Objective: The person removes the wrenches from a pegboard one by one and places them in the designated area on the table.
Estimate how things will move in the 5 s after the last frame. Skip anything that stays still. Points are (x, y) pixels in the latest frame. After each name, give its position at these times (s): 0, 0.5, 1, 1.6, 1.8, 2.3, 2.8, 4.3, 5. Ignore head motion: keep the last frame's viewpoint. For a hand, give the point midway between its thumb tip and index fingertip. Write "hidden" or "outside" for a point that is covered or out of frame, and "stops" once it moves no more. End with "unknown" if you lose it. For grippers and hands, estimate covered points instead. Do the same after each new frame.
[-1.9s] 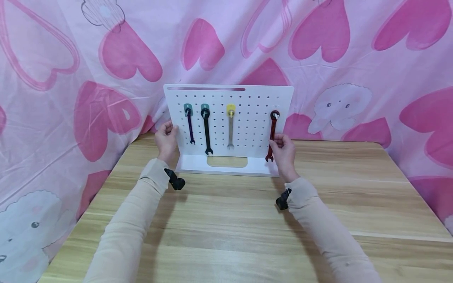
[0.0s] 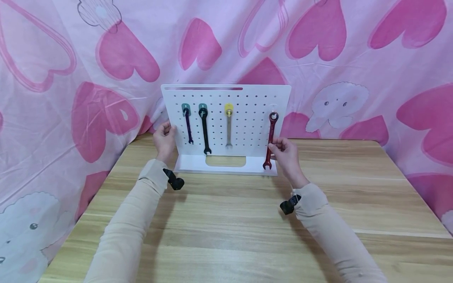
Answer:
red wrench: (270, 141) (271, 142) (271, 144) (271, 144) (272, 143) (273, 141) (279, 142) (294, 163) (294, 167)
right hand: (272, 144) (272, 146) (272, 147) (273, 146) (273, 145) (275, 143) (282, 143) (297, 164) (296, 167)

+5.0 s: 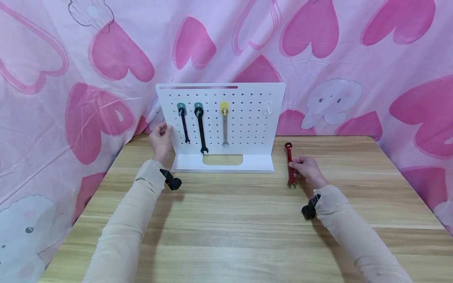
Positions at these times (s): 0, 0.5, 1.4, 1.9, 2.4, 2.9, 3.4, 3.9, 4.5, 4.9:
right hand: (293, 164) (292, 165) (291, 167) (291, 168) (291, 170) (291, 169) (291, 167) (290, 151) (261, 140) (243, 137)

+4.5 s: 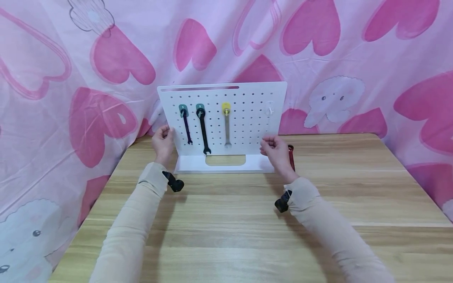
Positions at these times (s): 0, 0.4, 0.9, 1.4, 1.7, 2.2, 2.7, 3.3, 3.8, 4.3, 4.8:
silver wrench: (227, 128) (227, 128) (227, 128) (227, 128) (226, 129) (226, 130) (226, 131) (227, 132) (228, 134) (228, 137) (228, 139)
right hand: (264, 140) (246, 137) (235, 135) (229, 132) (228, 133) (225, 134) (225, 134) (227, 136) (228, 137) (229, 140) (230, 143)

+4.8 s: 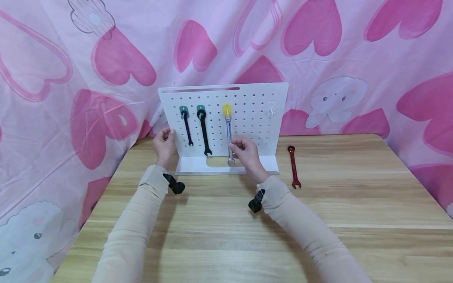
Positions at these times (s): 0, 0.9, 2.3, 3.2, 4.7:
silver wrench: (229, 140) (230, 142) (245, 144) (285, 154) (306, 163)
right hand: (231, 144) (230, 145) (247, 147) (288, 156) (307, 164)

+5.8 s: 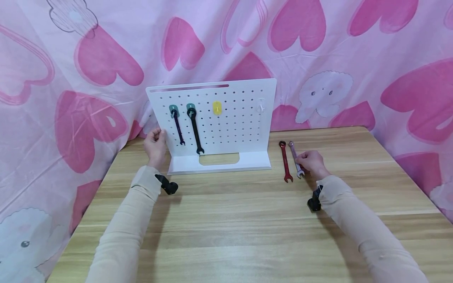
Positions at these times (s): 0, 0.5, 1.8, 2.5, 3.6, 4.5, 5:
right hand: (299, 161) (299, 162) (299, 163) (291, 146) (226, 141) (206, 137) (202, 136)

